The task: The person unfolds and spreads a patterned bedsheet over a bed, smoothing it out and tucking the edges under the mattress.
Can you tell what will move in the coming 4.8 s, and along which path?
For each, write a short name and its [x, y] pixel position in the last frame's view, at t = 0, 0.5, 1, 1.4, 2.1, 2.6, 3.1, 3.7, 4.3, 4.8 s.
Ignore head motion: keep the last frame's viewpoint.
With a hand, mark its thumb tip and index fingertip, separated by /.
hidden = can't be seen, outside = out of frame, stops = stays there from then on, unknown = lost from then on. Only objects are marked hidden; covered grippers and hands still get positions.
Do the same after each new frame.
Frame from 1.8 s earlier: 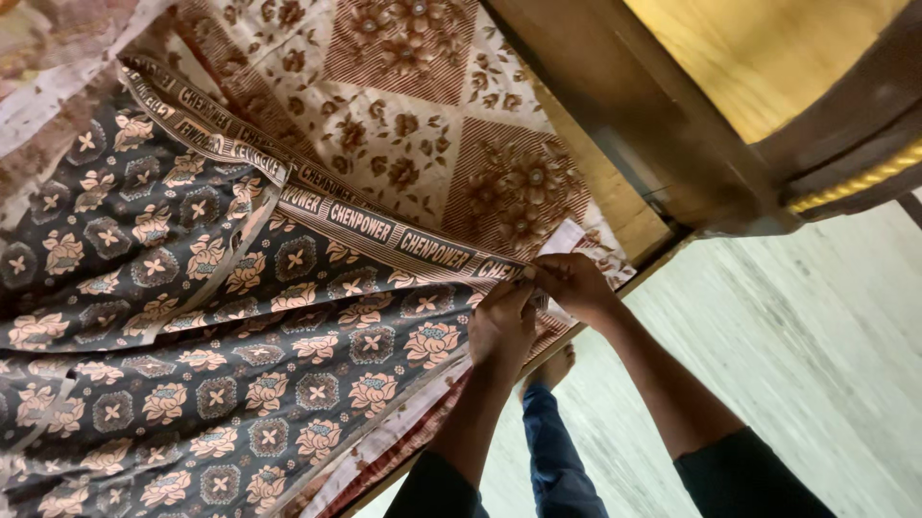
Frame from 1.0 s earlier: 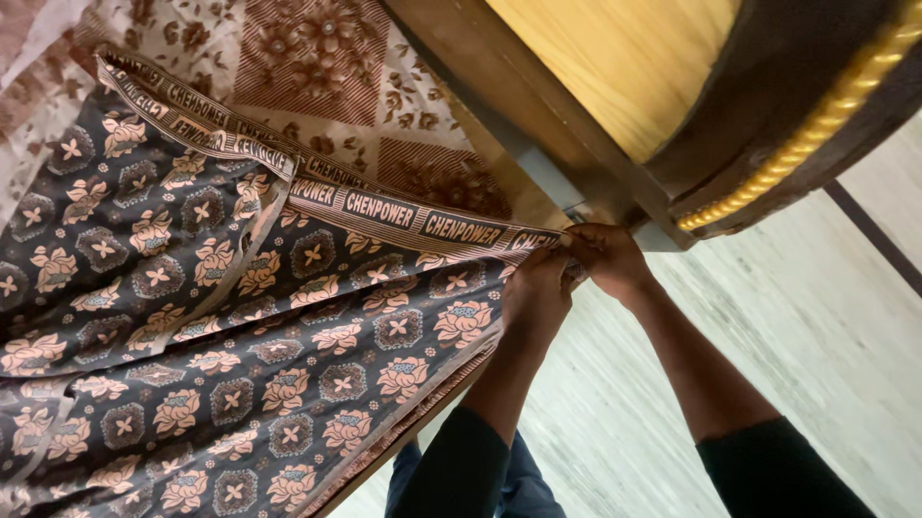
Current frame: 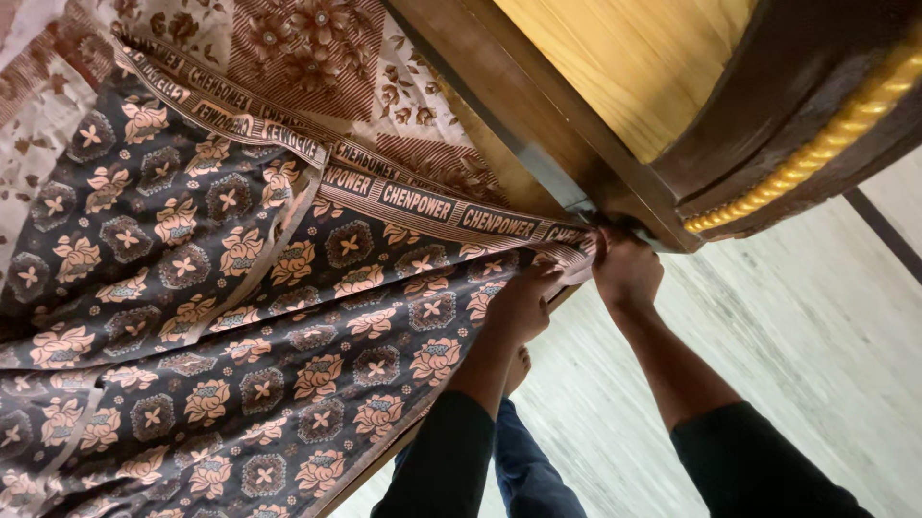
dark floral patterned bedsheet: [238, 309] [211, 322] [199, 294] stops
left hand: [541, 298]/[563, 270] [517, 301]/[526, 281] [432, 333]/[436, 317] [397, 371]/[419, 337] outside/[474, 487] outside outside unknown
right hand: [597, 235]/[600, 231] [594, 267]/[600, 235] [576, 328]/[565, 319] [576, 283]/[560, 275] [755, 443]/[727, 425] outside outside outside unknown

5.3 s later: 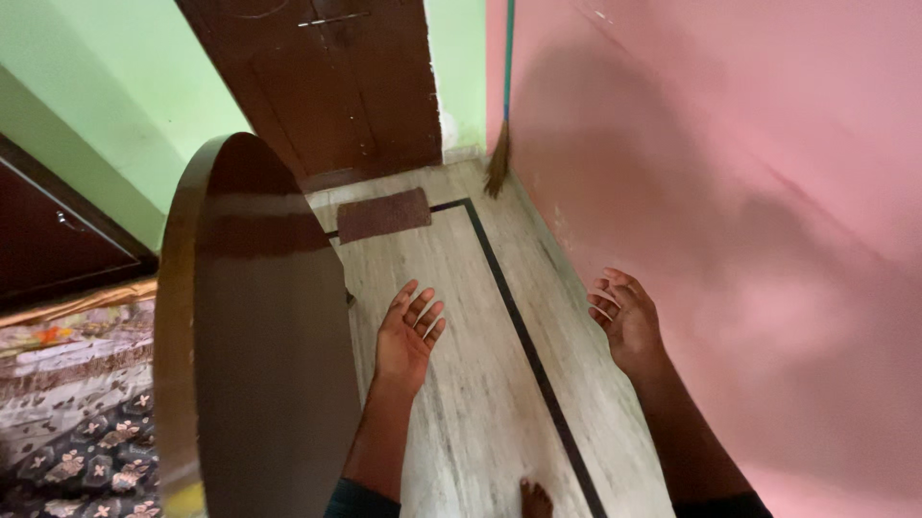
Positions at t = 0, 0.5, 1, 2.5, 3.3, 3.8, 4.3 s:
left hand: [403, 298]/[414, 282] [410, 244]/[415, 234] [425, 232]/[426, 222] [344, 133]/[344, 131] [306, 101]/[300, 101] [277, 100]/[270, 101] [247, 97]/[240, 102]
right hand: [616, 284]/[610, 274] [591, 209]/[585, 205] [568, 198]/[562, 196] [466, 91]/[462, 90] [395, 73]/[390, 73] [351, 63]/[347, 64] [314, 48]/[310, 51]

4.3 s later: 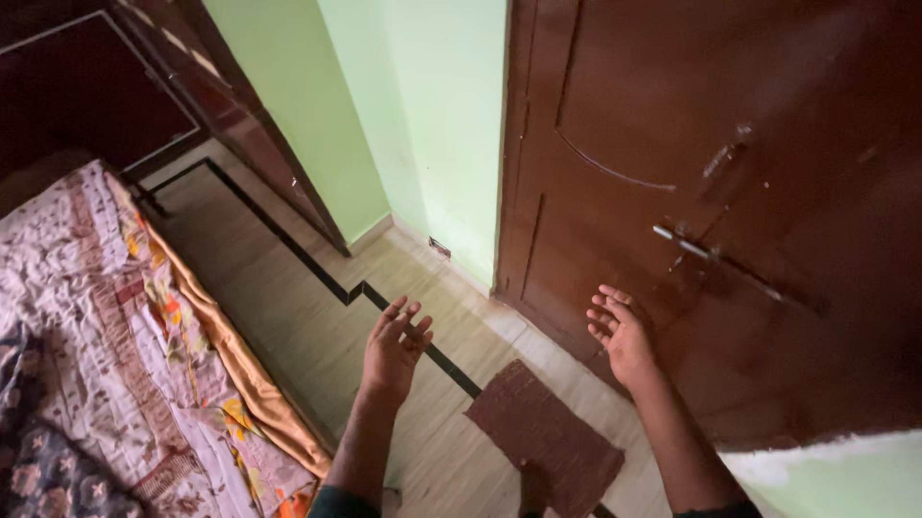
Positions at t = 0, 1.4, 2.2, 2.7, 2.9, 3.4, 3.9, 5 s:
left hand: [401, 316]/[404, 299] [269, 303]/[266, 289] [192, 303]/[189, 293] [159, 297]/[153, 292] [161, 305]/[154, 301] [129, 360]/[120, 361] [83, 430]/[81, 430] [101, 516]/outside
right hand: [611, 302]/[605, 291] [429, 205]/[424, 203] [339, 189]/[335, 189] [291, 171]/[285, 173] [273, 175]/[267, 178] [208, 216]/[202, 218] [133, 276]/[127, 281] [66, 409]/[63, 414]

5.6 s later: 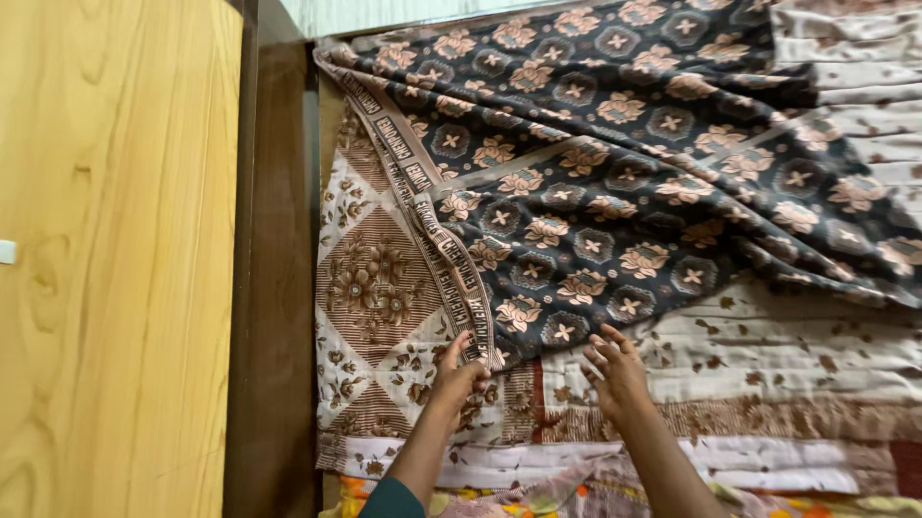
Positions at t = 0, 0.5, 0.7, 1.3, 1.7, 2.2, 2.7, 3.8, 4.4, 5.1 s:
dark floral patterned bedsheet: [605, 165] [584, 177] [589, 175] [545, 207] [509, 223] [508, 228] [532, 219] [502, 217] [481, 218] [475, 224]
left hand: [480, 366]/[462, 334] [502, 375]/[467, 343] [496, 365]/[470, 353] [398, 388]/[380, 377] [344, 412]/[327, 403] [323, 439]/[315, 431] [360, 353]/[355, 334] [349, 263]/[349, 241] [320, 300]/[329, 285] [324, 419]/[339, 400]
right hand: [601, 343]/[603, 329] [572, 337]/[579, 340] [565, 344]/[564, 349] [483, 387]/[486, 392] [435, 411]/[439, 415] [412, 439]/[416, 444] [495, 319]/[497, 311] [401, 262]/[392, 219] [419, 288]/[425, 285] [499, 372]/[486, 365]

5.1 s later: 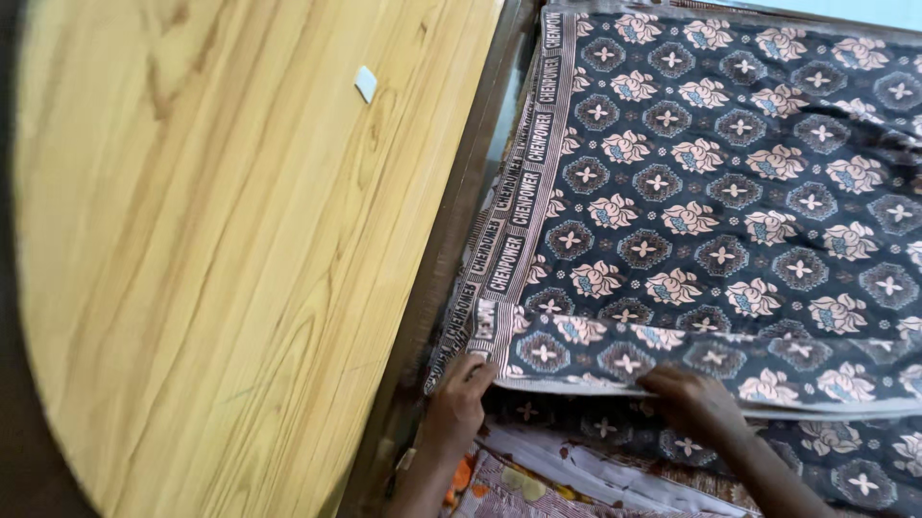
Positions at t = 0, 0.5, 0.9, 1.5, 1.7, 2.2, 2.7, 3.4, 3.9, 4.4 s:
dark floral patterned bedsheet: [706, 237] [748, 286] [725, 329] [706, 404] [692, 411] [670, 401] [690, 377] [736, 378] stops
left hand: [473, 379]/[495, 366] [449, 470]/[472, 448] outside/[449, 508] outside outside outside outside outside outside outside
right hand: [644, 395]/[633, 384] [628, 501]/[607, 476] outside outside outside outside outside outside outside outside

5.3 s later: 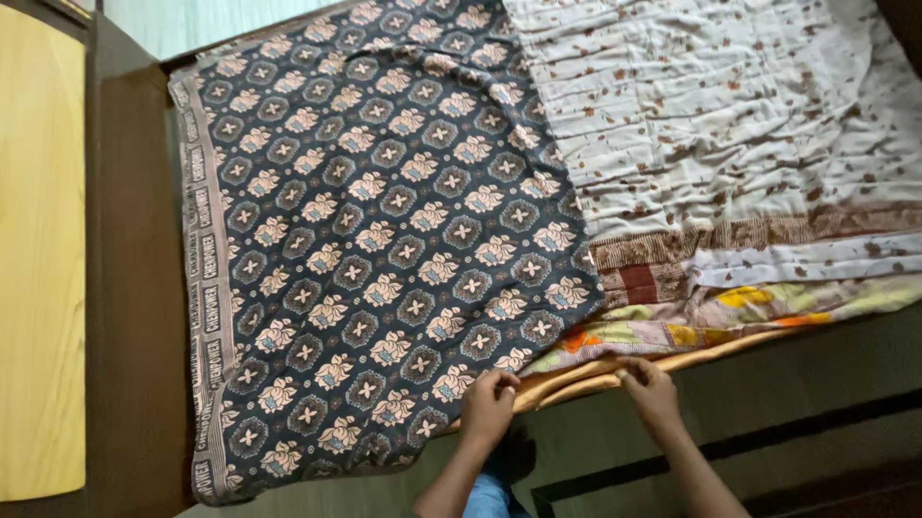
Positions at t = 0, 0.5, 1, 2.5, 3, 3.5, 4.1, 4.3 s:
dark floral patterned bedsheet: [382, 237] [382, 237] [382, 237] [377, 237] [396, 240] [404, 249] [394, 266] [394, 266]
left hand: [510, 388]/[514, 381] [551, 366]/[557, 350] [553, 371]/[556, 350] [548, 321]/[524, 285] [577, 374]/[584, 352] [605, 400]/[610, 388] [544, 376]/[549, 368] [535, 381]/[538, 372]
right hand: [620, 373]/[621, 363] [605, 346]/[605, 339] [603, 332]/[608, 313] [543, 290]/[548, 289] [602, 351]/[598, 365] [650, 391]/[668, 413] [610, 370]/[617, 366] [572, 375]/[575, 368]

